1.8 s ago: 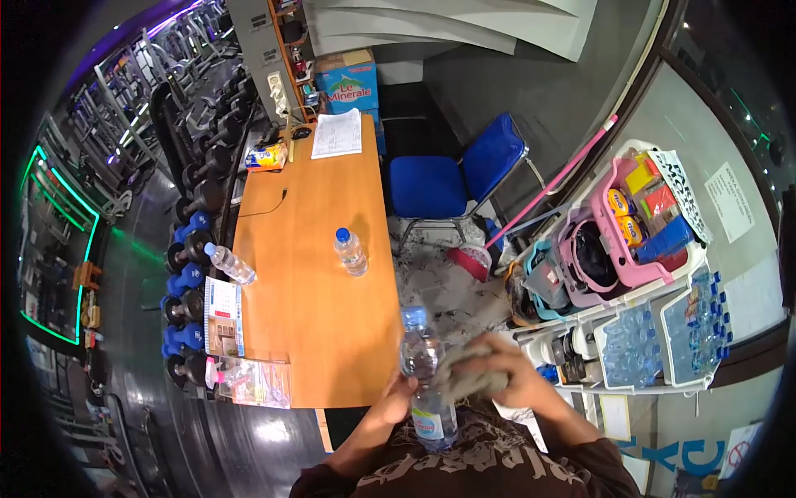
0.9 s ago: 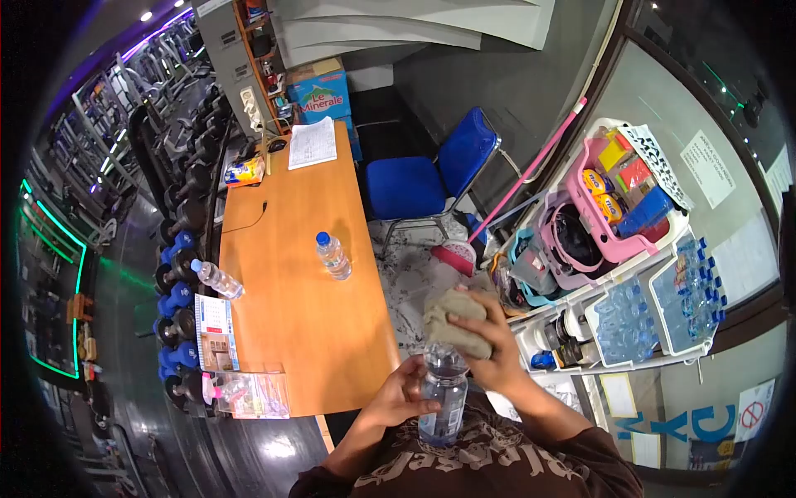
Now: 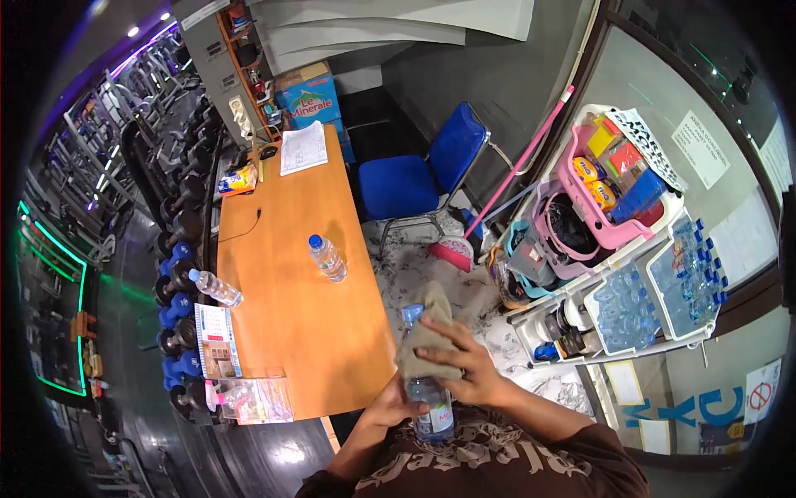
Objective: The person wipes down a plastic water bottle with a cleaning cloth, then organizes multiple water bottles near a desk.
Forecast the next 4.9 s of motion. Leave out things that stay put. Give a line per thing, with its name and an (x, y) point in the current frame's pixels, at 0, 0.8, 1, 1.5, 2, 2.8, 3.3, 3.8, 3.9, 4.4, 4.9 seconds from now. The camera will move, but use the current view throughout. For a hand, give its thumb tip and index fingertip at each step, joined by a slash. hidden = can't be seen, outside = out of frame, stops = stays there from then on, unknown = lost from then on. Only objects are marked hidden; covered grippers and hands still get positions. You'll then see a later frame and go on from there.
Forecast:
water bottle with light blue cap: (427, 386) (413, 374) (406, 370) (426, 385) (437, 371) (425, 375) (413, 382) (443, 355) (464, 348) (601, 322) (629, 304)
gray-beige cleaning cloth: (428, 334) (426, 354) (442, 383) (430, 348) (475, 329) (457, 322) (456, 386) (517, 370) (531, 365) (688, 316) (710, 309)
left hand: (429, 409)/(425, 356) (414, 405)/(407, 353) (405, 398)/(406, 355) (425, 408)/(427, 363) (441, 394)/(433, 348) (421, 391)/(423, 352) (404, 386)/(403, 354) (447, 368)/(437, 334) (472, 364)/(462, 330) (607, 336)/(603, 308) (630, 317)/(630, 294)
right hand: (439, 376)/(420, 354) (447, 393)/(419, 381) (464, 411)/(437, 403) (443, 372)/(426, 347) (477, 350)/(469, 320) (458, 351)/(446, 326) (465, 406)/(452, 387) (520, 385)/(510, 369) (533, 381)/(524, 364) (690, 334)/(695, 315) (718, 314)/(716, 304)

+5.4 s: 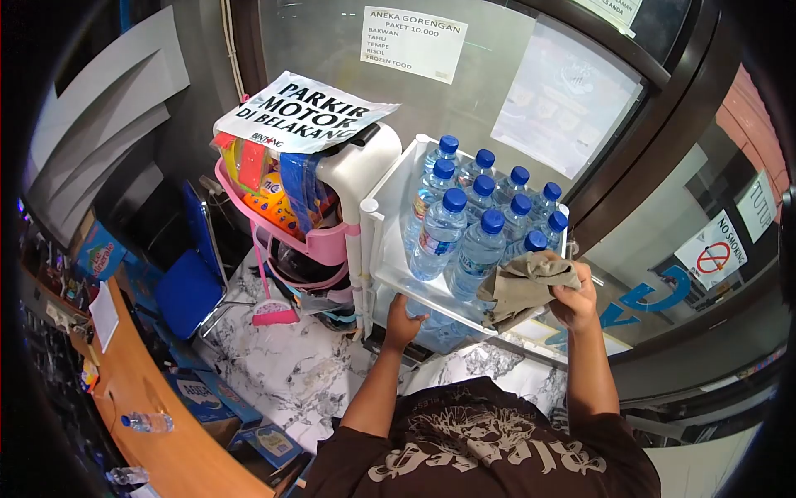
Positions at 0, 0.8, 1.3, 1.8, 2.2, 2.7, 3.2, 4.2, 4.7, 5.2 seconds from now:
water bottle with dark blue cap: (149, 422) (149, 422) (149, 422) (149, 422) (149, 422) (149, 422) (146, 421) outside stops
gray-beige cleaning cloth: (527, 285) (532, 285) (489, 293) (268, 450) (204, 485) (206, 492) (228, 474) outside (134, 493) outside
left hand: (427, 315)/(414, 291) (422, 322)/(404, 291) (401, 383)/(374, 349) (286, 472)/(269, 449) outside/(217, 485) (154, 465)/(148, 454) (151, 423)/(136, 418) outside outside outside
right hand: (555, 291)/(538, 272) (552, 296)/(537, 271) (504, 315)/(497, 283) (277, 466)/(253, 445) outside/(183, 482) (208, 491)/(190, 479) (228, 477)/(222, 455) outside outside/(122, 488) outside

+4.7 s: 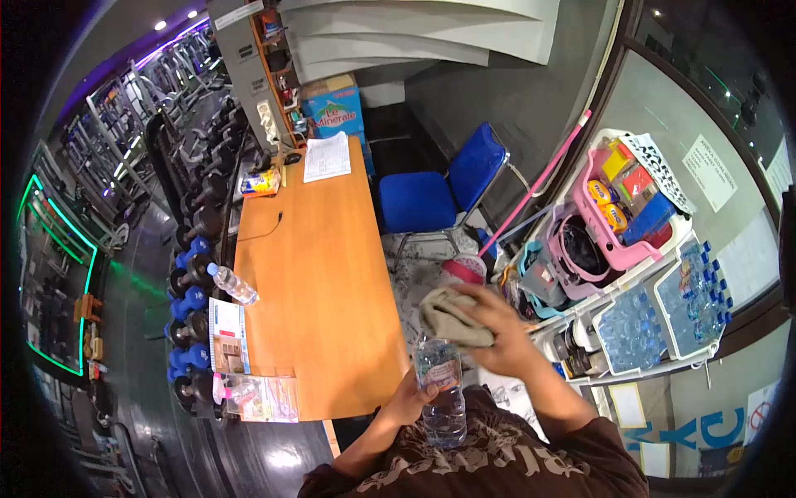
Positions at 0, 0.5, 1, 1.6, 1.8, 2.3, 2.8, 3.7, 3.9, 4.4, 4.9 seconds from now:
water bottle with dark blue cap: (440, 383) (406, 378) (387, 372) (421, 383) (419, 394) (412, 374) (393, 367) (412, 366) (425, 366) (426, 360) (442, 376)
gray-beige cleaning cloth: (454, 317) (453, 408) (420, 413) (427, 322) (408, 355) (459, 377) (428, 402) (454, 402) (477, 394) (440, 376) (464, 322)
left hand: (435, 387)/(441, 358) (370, 379)/(417, 370) (345, 375)/(408, 363) (407, 394)/(409, 349) (417, 398)/(415, 361) (380, 364)/(415, 355) (356, 355)/(402, 341) (366, 353)/(426, 341) (390, 348)/(433, 341) (378, 346)/(437, 343) (417, 349)/(451, 352)
right hand: (466, 346)/(446, 302) (488, 407)/(447, 404) (440, 419)/(409, 410) (433, 333)/(422, 302) (420, 366)/(405, 339) (468, 384)/(449, 364) (443, 403)/(420, 389) (465, 411)/(442, 399) (484, 398)/(468, 387) (451, 386)/(433, 370) (466, 332)/(458, 306)

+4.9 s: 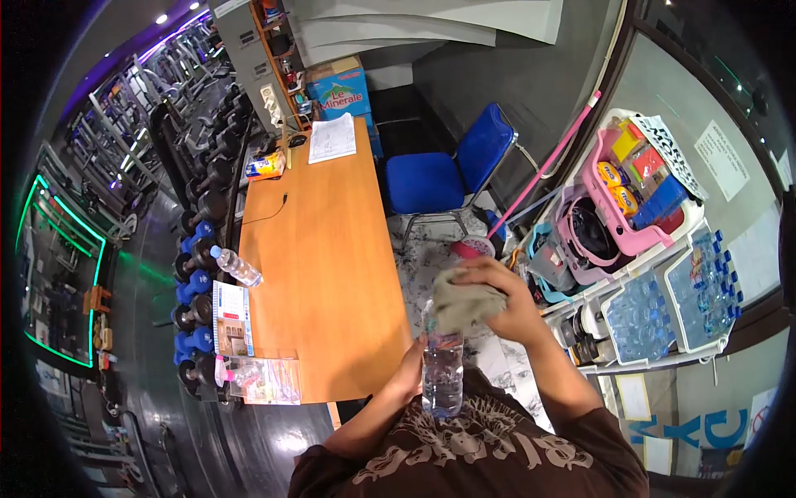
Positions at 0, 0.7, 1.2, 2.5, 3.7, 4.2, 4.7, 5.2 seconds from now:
water bottle with dark blue cap: (443, 359) (451, 350) (444, 339) (679, 277) (703, 248) (699, 253) stops
gray-beige cleaning cloth: (463, 301) (467, 342) (436, 384) (739, 326) (733, 342) (724, 344) (721, 342) (705, 321)
left hand: (416, 330)/(452, 334) (426, 332)/(452, 328) (393, 324)/(448, 331) (696, 299)/(694, 250) (713, 265)/(718, 229) (711, 268)/(712, 234) (708, 264)/(712, 242) (667, 323)/(662, 307)
right hand: (464, 312)/(455, 283) (476, 349)/(457, 322) (458, 396)/(427, 381) (739, 331)/(740, 316) (734, 344)/(731, 331) (723, 345)/(723, 333) (720, 343)/(721, 330) (703, 324)/(704, 309)

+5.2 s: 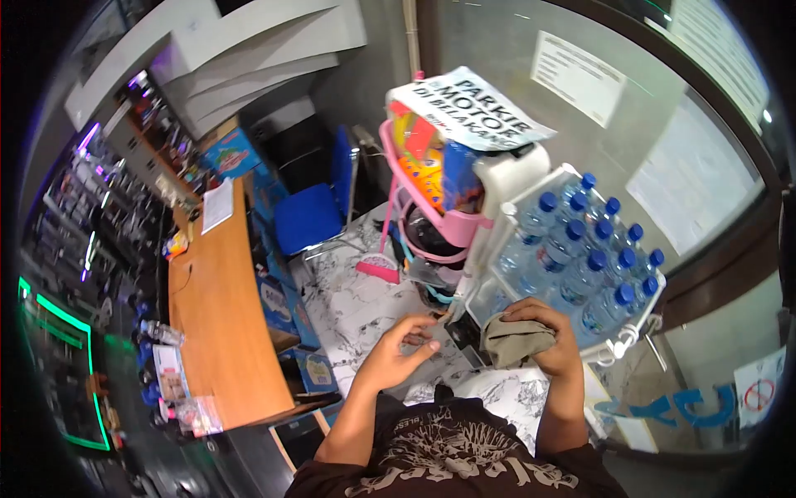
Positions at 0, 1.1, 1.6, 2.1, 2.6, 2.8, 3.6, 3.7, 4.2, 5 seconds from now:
water bottle with light blue cap: (163, 334) (163, 334) (163, 334) (162, 332) (166, 336) (179, 344) (210, 378) (213, 380) (230, 382) (354, 407)
gray-beige cleaning cloth: (515, 340) (197, 364) (195, 357) (209, 340) (212, 340) (209, 346) (194, 326) (196, 318) (194, 314) (316, 354)
left hand: (439, 347)/(436, 325) (192, 385)/(192, 370) (154, 345)/(148, 337) (160, 327)/(146, 326) (166, 332)/(153, 331) (174, 342)/(163, 340) (177, 372)/(203, 354) (179, 377)/(206, 358) (193, 395)/(226, 363) (306, 433)/(347, 386)
right hand: (509, 345)/(508, 322) (195, 366)/(194, 352) (194, 360)/(191, 345) (206, 344)/(209, 329) (209, 343)/(213, 330) (206, 348)/(210, 336) (191, 325)/(194, 305) (192, 316)/(198, 300) (191, 319)/(192, 293) (325, 382)/(299, 347)

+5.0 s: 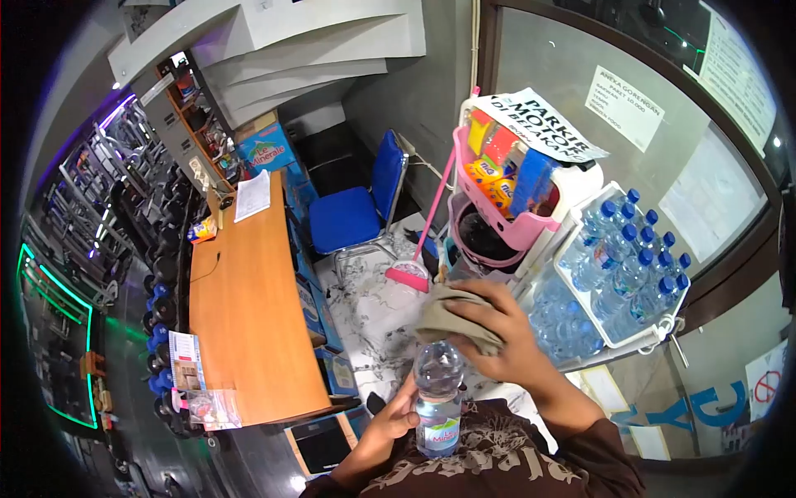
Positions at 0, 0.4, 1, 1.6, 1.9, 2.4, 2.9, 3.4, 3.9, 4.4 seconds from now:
water bottle with light blue cap: (439, 392) (458, 389) (468, 394) (469, 384) (466, 405) (455, 389) (474, 406) (472, 396) (470, 425) (476, 412)
gray-beige cleaning cloth: (455, 319) (481, 369) (491, 334) (536, 315) (484, 348) (499, 386) (490, 356) (529, 369) (495, 377) (530, 352)
left hand: (408, 416)/(436, 369) (424, 408)/(441, 366) (439, 410)/(457, 361) (454, 394)/(460, 356) (458, 406)/(473, 372) (427, 381)/(447, 365) (460, 405)/(471, 376) (450, 414)/(469, 375) (434, 410)/(476, 386) (452, 415)/(477, 385)
right hand: (455, 350)/(446, 309) (487, 410)/(468, 388) (489, 366)/(487, 334) (530, 336)/(536, 308) (486, 380)/(472, 352) (512, 419)/(492, 399) (495, 388)/(478, 369) (528, 386)/(527, 367) (499, 405)/(486, 387) (523, 388)/(526, 358)

